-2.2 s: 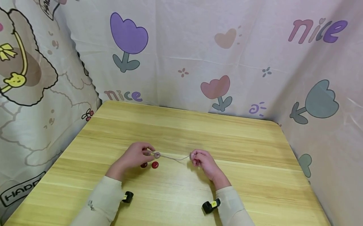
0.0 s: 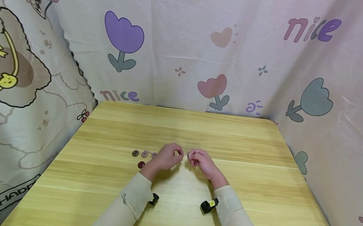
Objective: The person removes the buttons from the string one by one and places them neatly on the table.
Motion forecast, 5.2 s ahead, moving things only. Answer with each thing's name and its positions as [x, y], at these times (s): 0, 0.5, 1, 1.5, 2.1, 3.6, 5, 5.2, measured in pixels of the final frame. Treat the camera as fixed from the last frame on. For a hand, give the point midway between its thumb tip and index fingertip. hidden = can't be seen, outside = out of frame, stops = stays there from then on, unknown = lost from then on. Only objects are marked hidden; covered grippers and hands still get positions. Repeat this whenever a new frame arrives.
pale pink button: [188, 156] [188, 156] [188, 155] [184, 155] [178, 157] [160, 151] [145, 149] [143, 148]
thin string: [184, 156] [182, 155] [181, 155] [187, 155] [184, 156] [173, 153] [165, 152] [166, 152]
left hand: [179, 158] [182, 157] [186, 158] [182, 159] [175, 160] [157, 153] [141, 151] [140, 151]

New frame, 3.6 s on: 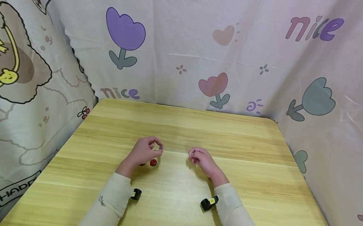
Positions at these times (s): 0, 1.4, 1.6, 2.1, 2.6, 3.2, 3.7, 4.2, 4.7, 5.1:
pale pink button: [161, 148] [146, 146] [144, 146] [139, 145] [133, 144] [130, 149] [132, 157] [132, 160] stops
thin string: [173, 151] [166, 149] [166, 149] [166, 149] [165, 149] [168, 156] stops
left hand: [158, 150] [142, 149] [140, 148] [134, 147] [129, 146] [125, 151] [127, 160] stops

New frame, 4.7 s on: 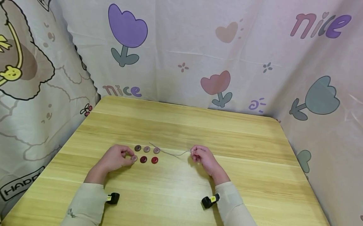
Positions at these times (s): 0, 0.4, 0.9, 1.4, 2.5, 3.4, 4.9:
thin string: [170, 154] [170, 154] [170, 154] [170, 154] [182, 152] [184, 151] [182, 149]
left hand: [130, 160] [130, 158] [141, 149] [155, 146] [182, 152] [185, 155] [181, 149]

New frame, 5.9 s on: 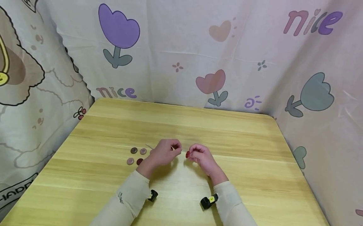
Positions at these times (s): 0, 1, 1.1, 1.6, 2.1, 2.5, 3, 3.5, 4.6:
red button: [188, 154] [184, 154] [183, 154] [179, 152] [175, 149] [170, 147] [164, 145] [158, 144] [146, 142]
thin string: [178, 149] [178, 152] [178, 152] [175, 151] [171, 149] [175, 149] [171, 147] [168, 146] [164, 145]
left hand: [177, 152] [181, 158] [181, 158] [176, 156] [173, 153] [168, 151] [161, 148] [155, 146] [143, 143]

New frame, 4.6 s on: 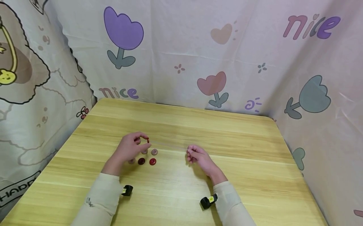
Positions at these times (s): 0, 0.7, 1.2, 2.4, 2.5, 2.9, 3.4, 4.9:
red button: [148, 141] [139, 141] [133, 142] [139, 154] [140, 158] [146, 168] [149, 172] [150, 172]
thin string: [165, 145] [164, 145] [164, 146] [165, 152] [165, 153] [165, 153] [165, 152] [177, 155]
left hand: [145, 143] [135, 143] [129, 144] [135, 158] [136, 162] [141, 173] [144, 176] [142, 166]
right hand: [184, 154] [185, 153] [185, 153] [186, 153] [185, 153] [186, 153] [186, 154] [204, 163]

